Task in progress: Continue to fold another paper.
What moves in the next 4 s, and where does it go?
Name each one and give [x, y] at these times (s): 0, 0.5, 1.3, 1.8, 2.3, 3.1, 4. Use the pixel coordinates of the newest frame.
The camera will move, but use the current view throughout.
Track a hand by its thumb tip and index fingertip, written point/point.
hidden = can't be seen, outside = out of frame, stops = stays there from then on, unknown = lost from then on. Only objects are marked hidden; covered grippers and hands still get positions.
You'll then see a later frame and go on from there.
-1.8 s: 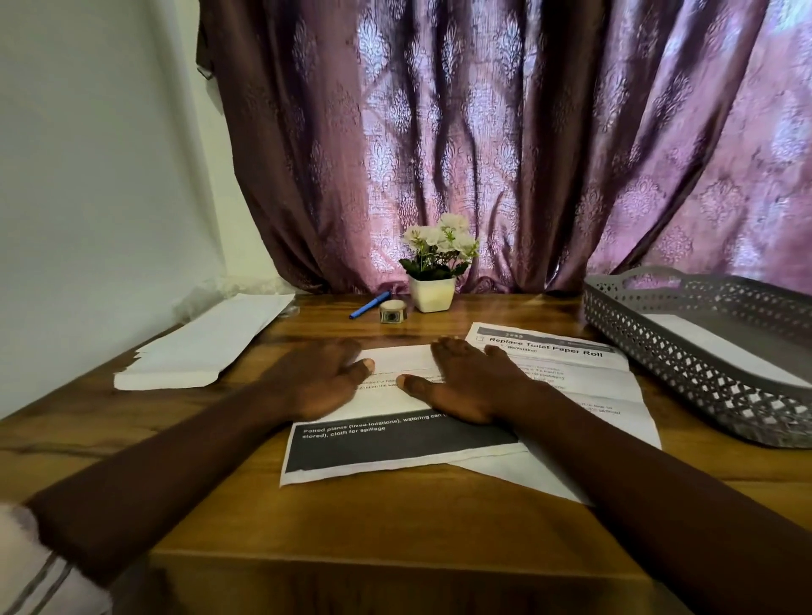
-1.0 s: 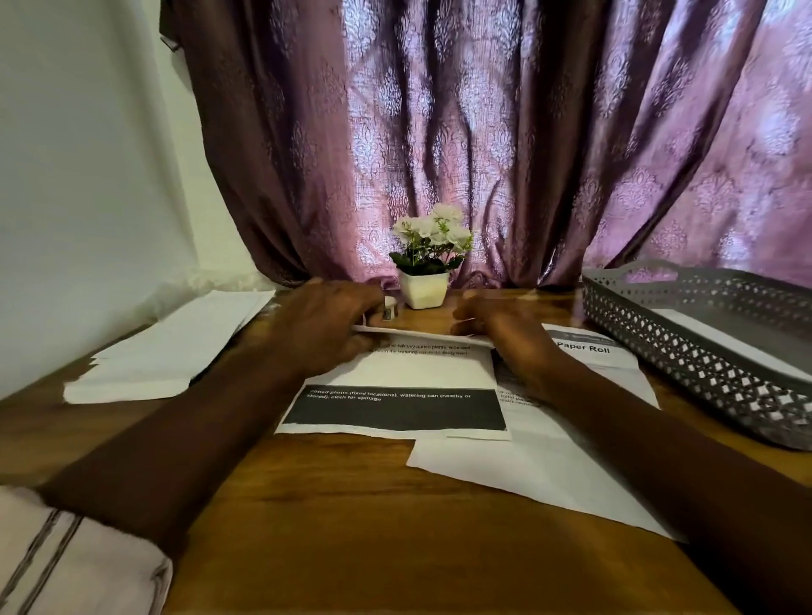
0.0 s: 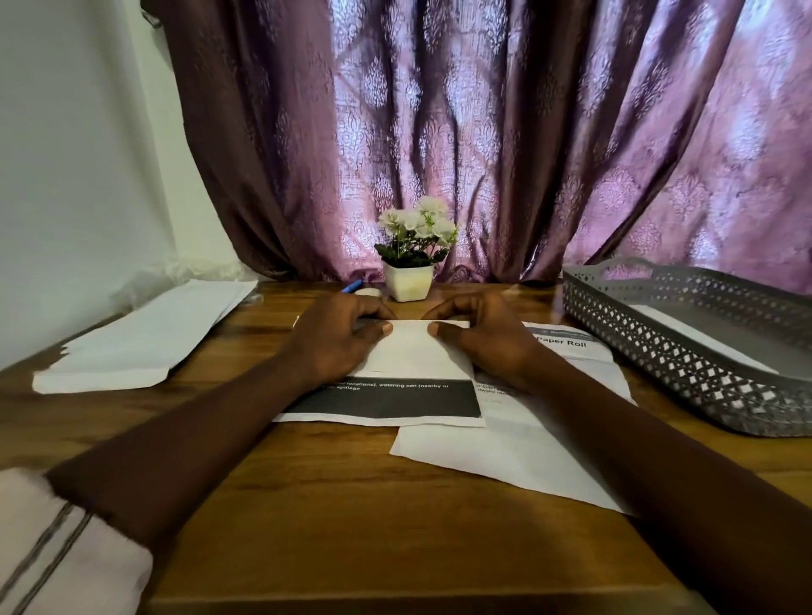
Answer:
printed sheet with wide black band: [400, 372] [405, 327] [389, 367] [323, 368] [331, 367] hidden [333, 378]
white envelope with yellow flap strip: [155, 334] [155, 334] [155, 334] [185, 307] [238, 227] [410, 312] [486, 366]
left hand: [390, 324]/[396, 322] [385, 325]/[390, 314] [376, 329]/[336, 351] [218, 336]/[170, 316] [187, 200]/[178, 205] [385, 305]/[388, 306] [373, 328]/[332, 353]
right hand: [427, 330]/[427, 327] [440, 322]/[433, 300] [415, 329]/[425, 332] [341, 377]/[345, 354] [343, 376]/[346, 353] [472, 252]/[504, 194] [360, 381]/[384, 334]

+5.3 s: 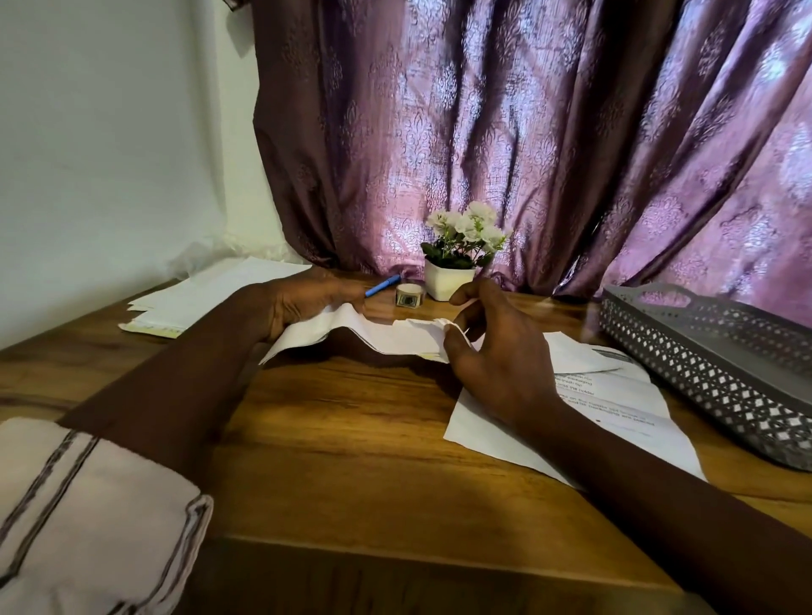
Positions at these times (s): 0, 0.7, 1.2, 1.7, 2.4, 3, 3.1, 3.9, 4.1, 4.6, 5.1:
printed sheet with wide black band: [362, 330] [374, 357] [385, 352] [388, 345] [396, 365] [406, 355] [398, 360] [380, 350] [382, 356] hidden hidden
white envelope with yellow flap strip: [558, 355] [576, 356] [579, 345] [579, 349] [572, 352] [563, 358] [563, 357] [543, 363] [537, 358] [489, 353] [494, 353]
left hand: [370, 305]/[382, 309] [395, 324]/[362, 335] [405, 331]/[385, 328] [394, 330]/[395, 327] [425, 341]/[405, 348] [426, 320]/[407, 316] [410, 329]/[389, 330] [392, 326]/[372, 323] [424, 334]/[393, 319] [412, 339]/[386, 309] [412, 339]/[403, 304]
right hand: [445, 327]/[455, 299] [469, 339]/[464, 340] [474, 356]/[471, 365] [476, 351]/[473, 352] [460, 357]/[465, 351] [448, 346]/[441, 344] [450, 346]/[444, 343] [412, 363]/[412, 340] [410, 371]/[409, 334] [426, 352]/[431, 333] [420, 359]/[422, 340]

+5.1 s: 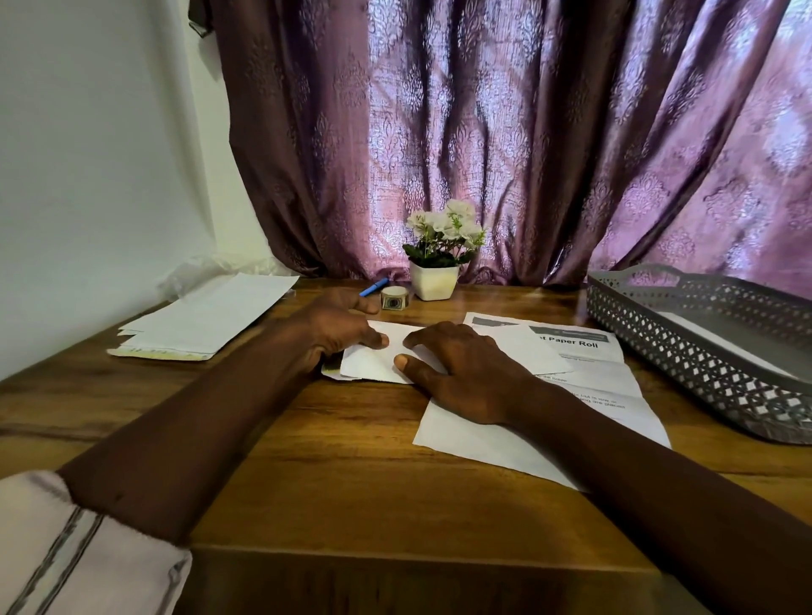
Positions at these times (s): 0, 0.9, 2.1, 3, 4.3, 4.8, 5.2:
white envelope with yellow flap strip: [463, 349] [454, 357] [387, 336] [386, 337] [358, 338] stops
left hand: [391, 341]/[382, 308] [348, 352]/[355, 341] [350, 331]/[335, 347] [412, 353]/[411, 327] [369, 296]/[373, 279] [367, 293]/[371, 280] [325, 272]/[323, 273]
right hand: [397, 360]/[403, 341] [394, 372]/[387, 344] [393, 366]/[388, 340] [408, 343]/[436, 326] [387, 312]/[380, 307] [384, 315]/[377, 315] [391, 293]/[394, 309]

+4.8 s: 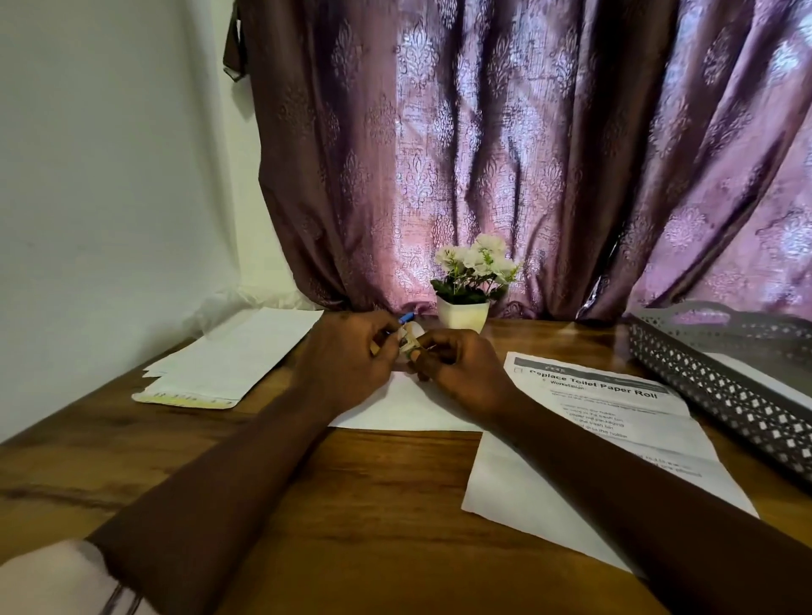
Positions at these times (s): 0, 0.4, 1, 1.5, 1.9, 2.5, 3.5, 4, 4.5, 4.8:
white envelope with yellow flap strip: [406, 406] [406, 406] [406, 406] [406, 406] [477, 402] [465, 407] [476, 408] [472, 407] [477, 410] [478, 412]
small roll of stamps: [409, 339] [427, 332] [435, 339] stops
single postage stamp: hidden [362, 314] [422, 333] [476, 350] [523, 360] [521, 378] [522, 377] [524, 380] [525, 385] [524, 387]
left hand: [399, 335]/[402, 321] [354, 313]/[351, 313] [409, 326]/[419, 315] [451, 371]/[462, 347] [457, 382]/[457, 367] [456, 385]/[457, 375] [455, 388]/[457, 379] stops
right hand: [415, 359]/[408, 358] [422, 334]/[425, 351] [443, 316]/[436, 334] [492, 353]/[487, 343] [525, 352]/[520, 345] [522, 376]/[522, 381] [516, 372]/[534, 376] [529, 374]/[536, 375] [530, 386]/[537, 374] [521, 387]/[537, 379]

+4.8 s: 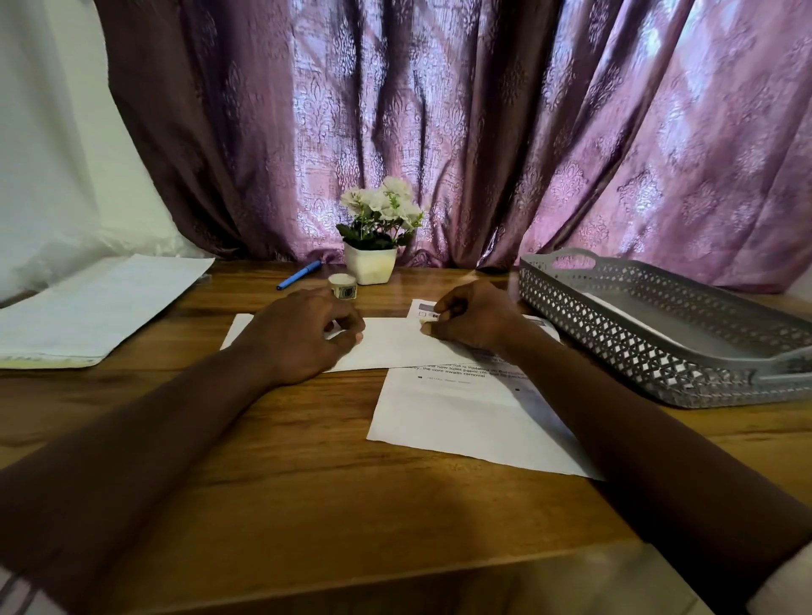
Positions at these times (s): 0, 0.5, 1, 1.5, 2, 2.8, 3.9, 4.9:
white envelope with yellow flap strip: [378, 342] [381, 343] [378, 343] [379, 341] [376, 342] [300, 354] [275, 353] [313, 298]
single postage stamp: [428, 327] hidden hidden hidden hidden hidden [371, 332] [415, 269]
white envelope with yellow flap strip: [99, 308] [99, 308] [99, 308] [99, 308] [99, 308] [99, 308] [188, 292] [93, 337]
left hand: [362, 332]/[364, 326] [361, 333]/[362, 325] [363, 332]/[362, 325] [357, 332]/[359, 324] [357, 335]/[356, 329] [256, 313]/[225, 297] [183, 319]/[175, 312] [195, 243]/[199, 233]
right hand: [425, 327]/[440, 319] [439, 321]/[426, 325] [442, 322]/[419, 321] [442, 318]/[427, 316] [412, 315]/[403, 308] [342, 352]/[351, 313] [343, 364]/[348, 301] [391, 272]/[400, 264]

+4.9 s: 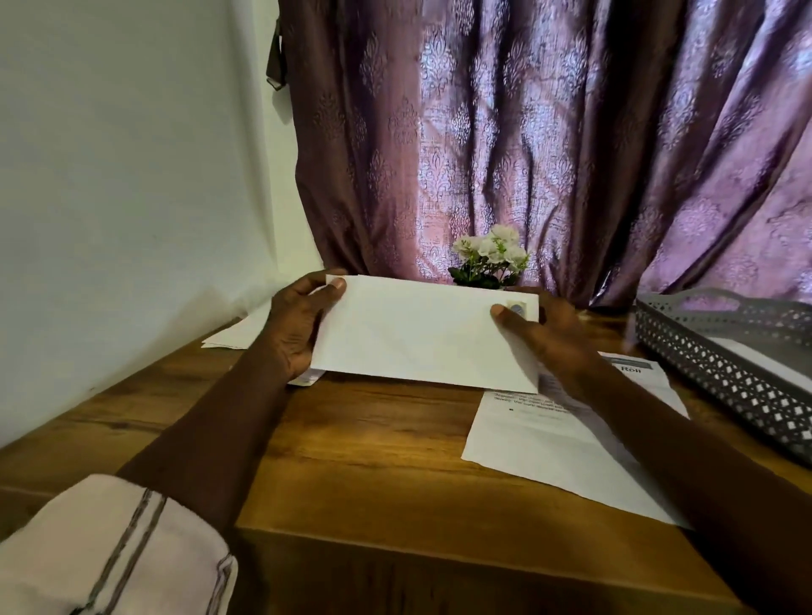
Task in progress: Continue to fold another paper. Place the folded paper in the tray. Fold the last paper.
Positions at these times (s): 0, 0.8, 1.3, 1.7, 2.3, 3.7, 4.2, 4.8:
white envelope with yellow flap strip: [425, 332] [765, 315] hidden hidden hidden hidden hidden hidden
printed sheet titled Replace Toilet Paper Roll: [568, 425] [568, 425] [568, 425] [525, 423] [497, 417] [464, 426] [449, 423] [459, 373]
left hand: [345, 287]/[347, 280] [513, 409]/[514, 385] [507, 417]/[507, 388] [474, 404]/[457, 396] [463, 384]/[449, 366] [437, 334]/[426, 341] [433, 347]/[428, 352] [398, 317]/[404, 312]
right hand: [494, 312]/[504, 305] outside outside [547, 396]/[572, 389] [503, 352]/[535, 350] [494, 355]/[494, 352] [494, 350]/[493, 346] [538, 303]/[518, 318]

